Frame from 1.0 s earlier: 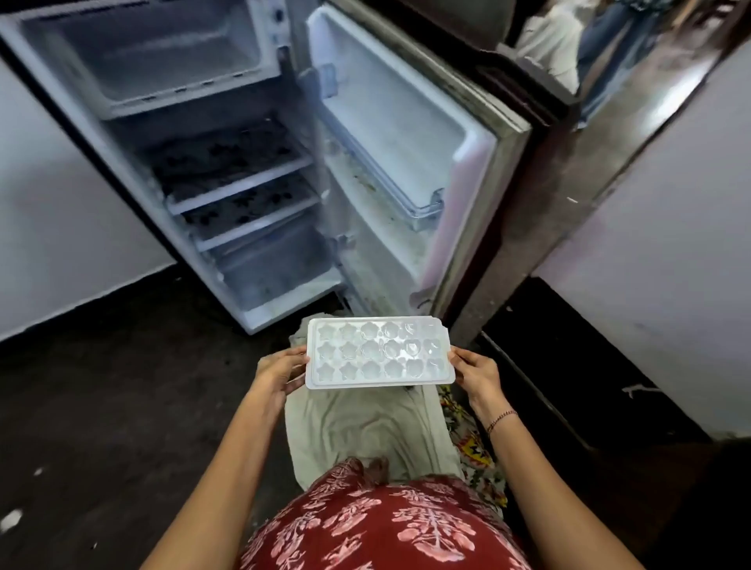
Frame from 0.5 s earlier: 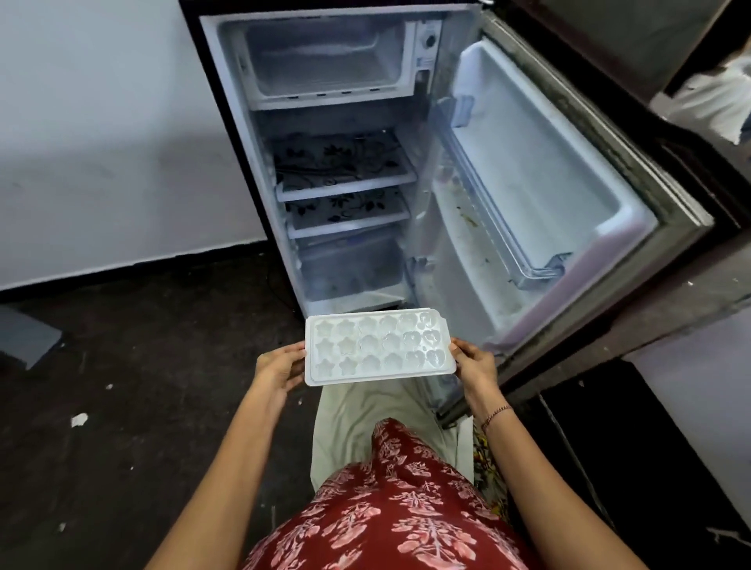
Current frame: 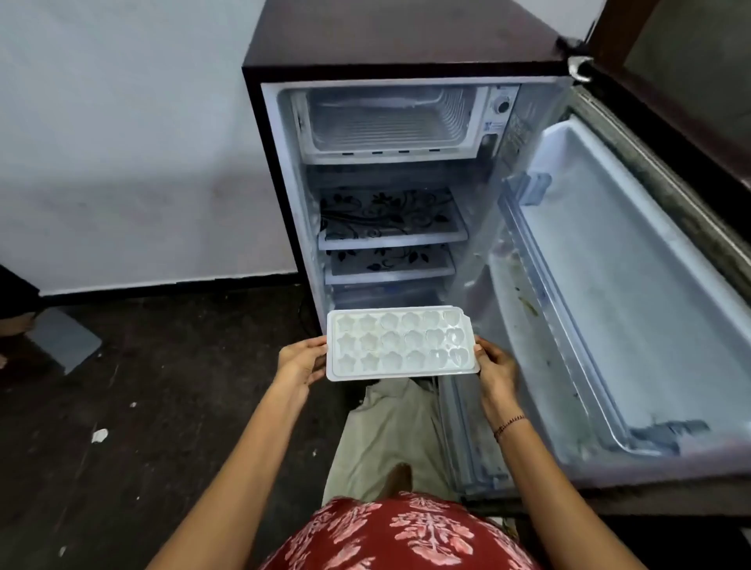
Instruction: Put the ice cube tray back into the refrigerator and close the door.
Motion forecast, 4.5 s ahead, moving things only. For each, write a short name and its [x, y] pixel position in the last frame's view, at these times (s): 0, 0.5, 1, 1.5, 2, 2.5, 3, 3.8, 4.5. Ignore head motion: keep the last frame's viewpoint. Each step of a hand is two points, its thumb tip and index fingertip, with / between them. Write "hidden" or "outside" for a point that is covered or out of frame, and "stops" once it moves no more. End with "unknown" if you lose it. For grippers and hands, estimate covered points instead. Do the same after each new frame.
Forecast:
white plastic ice cube tray: [401, 343] [404, 253] [400, 163] [393, 140] [390, 135] [391, 127] [396, 115] [391, 121] [391, 121]
left hand: [328, 349]/[331, 341] [338, 258]/[339, 252] [336, 168]/[336, 163] [333, 142]/[338, 136] [351, 133]/[333, 117] [373, 134]/[349, 114] [380, 120]/[360, 102] [385, 149]/[363, 132] [377, 205]/[355, 199]
right hand: [473, 345]/[471, 336] [476, 251]/[474, 247] [462, 164]/[460, 160] [447, 153]/[443, 139] [436, 128]/[452, 113] [410, 137]/[428, 115] [414, 117]/[429, 103] [399, 145]/[405, 127] [428, 207]/[429, 198]

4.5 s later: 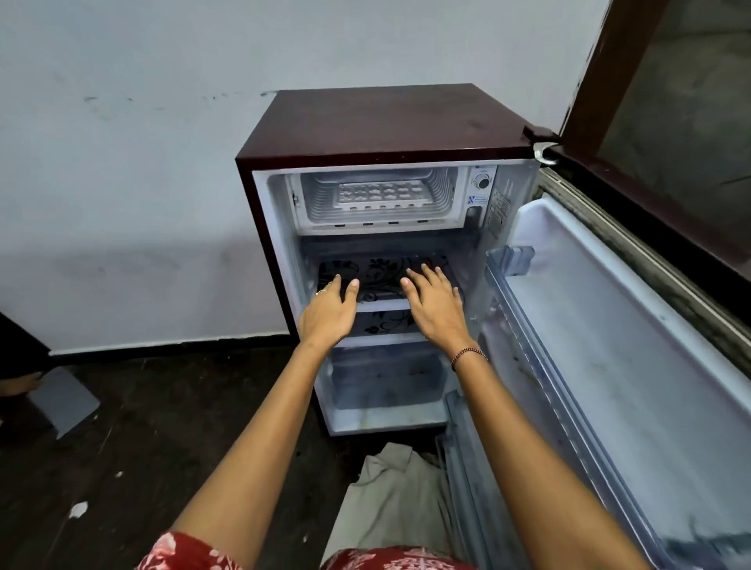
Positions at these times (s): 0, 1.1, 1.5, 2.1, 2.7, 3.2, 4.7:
maroon refrigerator door: [598, 364] [598, 364] outside outside [661, 557] [499, 453] [397, 255]
left hand: [355, 278]/[337, 271] [586, 447]/[568, 432] outside outside [561, 477]/[512, 414] [351, 475]/[280, 413] [280, 284]/[274, 265]
right hand: [405, 279]/[409, 269] outside outside outside [663, 446]/[615, 436] [457, 483]/[439, 433] [283, 330]/[287, 320]

